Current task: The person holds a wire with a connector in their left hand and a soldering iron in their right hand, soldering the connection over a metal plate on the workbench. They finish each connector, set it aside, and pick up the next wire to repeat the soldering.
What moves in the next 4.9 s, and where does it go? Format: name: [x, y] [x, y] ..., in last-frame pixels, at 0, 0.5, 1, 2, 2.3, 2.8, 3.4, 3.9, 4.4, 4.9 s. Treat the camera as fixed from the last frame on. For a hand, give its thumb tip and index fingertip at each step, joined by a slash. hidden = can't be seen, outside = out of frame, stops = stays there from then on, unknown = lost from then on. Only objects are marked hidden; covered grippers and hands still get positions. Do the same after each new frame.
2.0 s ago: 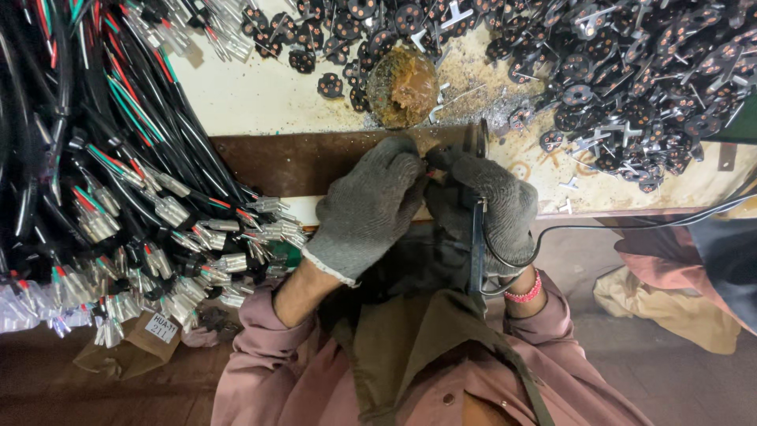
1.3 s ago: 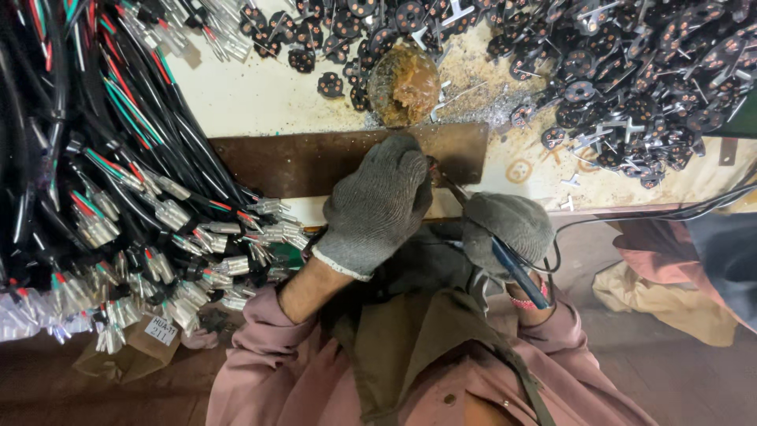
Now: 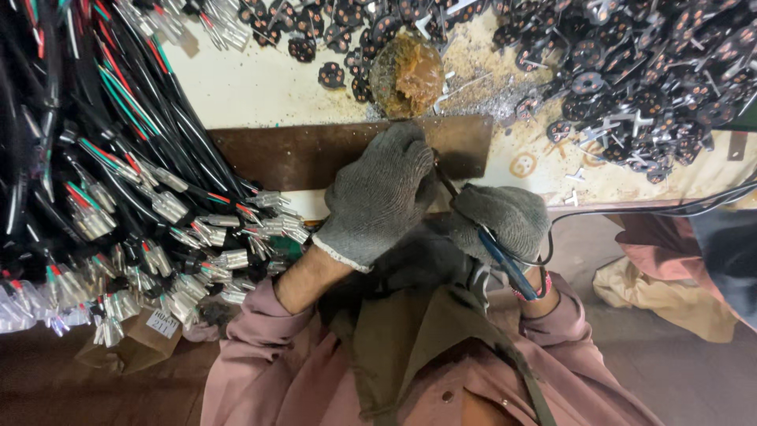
blue-handled soldering iron: [479, 230] [476, 234] [482, 227] [487, 238] [488, 235] [491, 229] [525, 233] [579, 191] [500, 187] [445, 217]
black cable with round connector attached: [433, 156] [433, 166] [437, 162] [439, 173] [439, 168] [437, 167] [438, 160] [405, 158] [410, 147] [418, 152]
left hand: [430, 177]/[426, 160] [431, 198]/[424, 167] [429, 182]/[428, 158] [435, 189]/[426, 168] [435, 189]/[427, 167] [433, 189]/[425, 164] [431, 171]/[427, 158] [402, 173]/[396, 164] [401, 163]/[397, 159] [411, 165]/[401, 158]
right hand: [451, 229]/[463, 202] [452, 229]/[459, 209] [453, 222]/[467, 202] [461, 228]/[473, 210] [461, 222]/[472, 208] [461, 213]/[473, 200] [476, 200]/[495, 185] [516, 160]/[544, 148] [452, 162]/[489, 145] [451, 189]/[436, 165]

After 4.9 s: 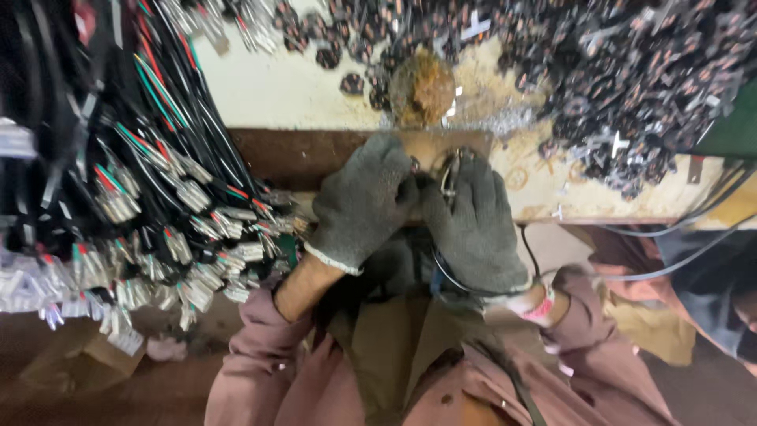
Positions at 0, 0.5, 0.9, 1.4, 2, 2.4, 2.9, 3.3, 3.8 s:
blue-handled soldering iron: [444, 225] [525, 217] [495, 102] [508, 211] [474, 210] [540, 190] [533, 185] stops
black cable with round connector attached: [414, 166] [424, 171] [419, 170] [414, 170] [421, 184] [523, 138] outside stops
left hand: [413, 175]/[404, 168] [422, 182]/[418, 173] [421, 182]/[418, 174] [418, 185]/[413, 178] [414, 208]/[414, 180] [480, 210]/[501, 166] [290, 143]/[271, 103] [242, 65]/[219, 33] [218, 125]/[154, 81]
right hand: [449, 199]/[437, 176] [484, 191]/[500, 176] [470, 70]/[500, 42] [456, 192]/[483, 172] [452, 194]/[470, 176] [497, 162]/[525, 156] [500, 164]/[526, 156] [496, 165]/[528, 153] [491, 162]/[525, 154]

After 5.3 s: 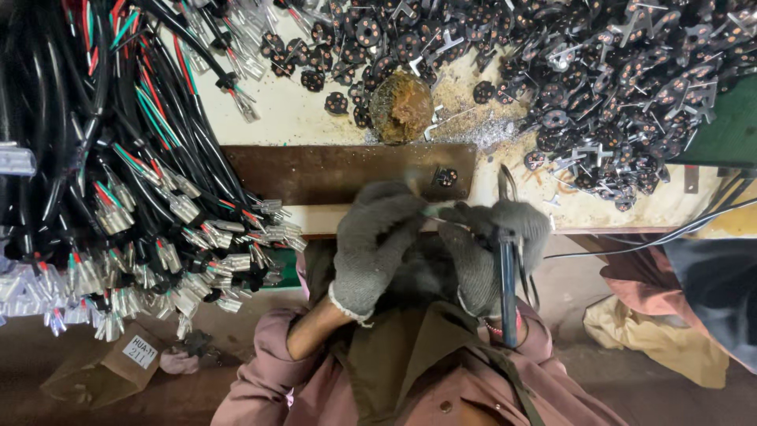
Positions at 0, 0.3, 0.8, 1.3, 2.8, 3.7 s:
blue-handled soldering iron: [506, 248] [488, 242] [499, 247] [504, 238] [480, 247] [482, 247]
round black connector with metal tab: [446, 178] [446, 178] [446, 178] [446, 178] [426, 178] [428, 176]
black cable with colored wire ends: [426, 213] [421, 210] [429, 228] [436, 225] [419, 189] [424, 188]
left hand: [418, 225]/[416, 208] [413, 225]/[417, 215] [416, 236]/[421, 228] [430, 233]/[430, 230] [417, 203]/[412, 192] [427, 205]/[422, 188]
right hand: [445, 233]/[455, 215] [440, 231]/[450, 213] [449, 231]/[459, 221] [447, 236]/[486, 218] [452, 242]/[462, 227] [456, 234]/[467, 220]

